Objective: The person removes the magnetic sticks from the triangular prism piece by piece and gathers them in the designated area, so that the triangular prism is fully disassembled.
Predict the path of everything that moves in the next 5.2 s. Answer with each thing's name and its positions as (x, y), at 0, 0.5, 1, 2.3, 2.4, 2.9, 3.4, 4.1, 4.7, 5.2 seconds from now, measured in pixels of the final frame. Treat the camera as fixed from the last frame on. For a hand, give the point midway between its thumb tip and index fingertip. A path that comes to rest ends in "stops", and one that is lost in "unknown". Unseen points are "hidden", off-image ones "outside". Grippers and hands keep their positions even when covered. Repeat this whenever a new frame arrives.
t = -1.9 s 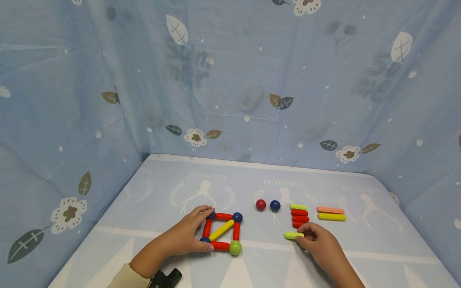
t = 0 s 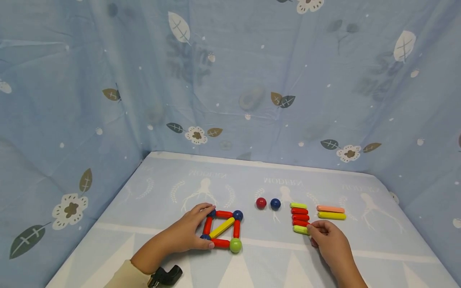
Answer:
green magnetic ball: (236, 246) (236, 246) (236, 246) (236, 245) (237, 245) (239, 244) (242, 238) (261, 215) (262, 212) (263, 211)
right hand: (308, 227) (290, 226) (249, 235) (224, 249) (225, 249) (229, 247) (234, 239) (255, 215) (260, 212) (261, 212)

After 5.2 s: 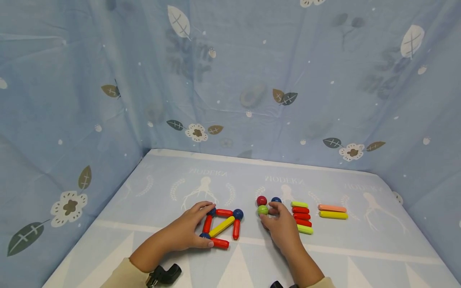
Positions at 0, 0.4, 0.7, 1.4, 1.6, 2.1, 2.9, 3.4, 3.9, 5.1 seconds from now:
short red magnetic stick: (236, 230) (236, 230) (236, 230) (236, 230) (239, 230) (248, 222) (249, 223) (248, 227) (254, 220) (288, 195)
right hand: (262, 211) (260, 216) (245, 224) (227, 239) (229, 241) (243, 224) (244, 227) (245, 229) (254, 220) (289, 195)

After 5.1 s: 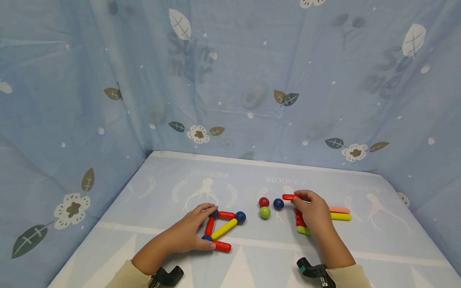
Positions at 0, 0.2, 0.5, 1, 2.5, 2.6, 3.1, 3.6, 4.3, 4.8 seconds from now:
short red magnetic stick: (290, 197) (296, 193) (302, 192) (302, 199) hidden hidden (300, 201) stops
right hand: (291, 196) (297, 191) (304, 192) (304, 197) (289, 194) (281, 195) (248, 209) (227, 235) (218, 249) (218, 251)

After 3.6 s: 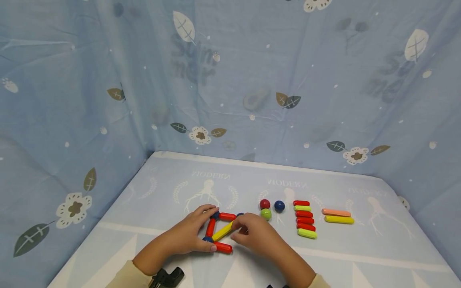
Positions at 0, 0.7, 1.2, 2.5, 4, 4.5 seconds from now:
short red magnetic stick: (224, 248) (222, 248) (223, 248) (226, 246) (296, 192) (300, 195)
right hand: (228, 236) (220, 250) (219, 252) (224, 248) (296, 193) (301, 196)

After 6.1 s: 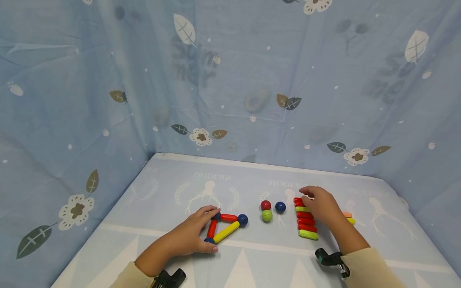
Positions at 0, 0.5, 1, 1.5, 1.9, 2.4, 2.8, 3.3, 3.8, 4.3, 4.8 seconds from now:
long yellow magnetic stick: (226, 232) (226, 232) (226, 232) (226, 232) (226, 232) (226, 233) (226, 235) (228, 238) (230, 240) stops
right hand: (298, 196) (276, 199) (257, 209) (243, 218) (234, 227) (230, 233) (230, 235) (231, 240) (234, 240) stops

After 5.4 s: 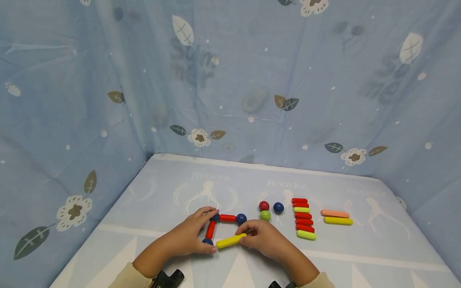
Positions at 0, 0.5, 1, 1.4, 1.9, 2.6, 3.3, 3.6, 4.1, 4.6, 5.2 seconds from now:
long yellow magnetic stick: (231, 241) (248, 219) (275, 206) (291, 200) (314, 197) (336, 205) (338, 207) (336, 207) (333, 206) stops
right hand: (236, 239) (252, 219) (280, 205) (297, 201) (323, 198) (346, 205) (351, 207) (351, 208) (349, 209) (355, 208) (334, 199)

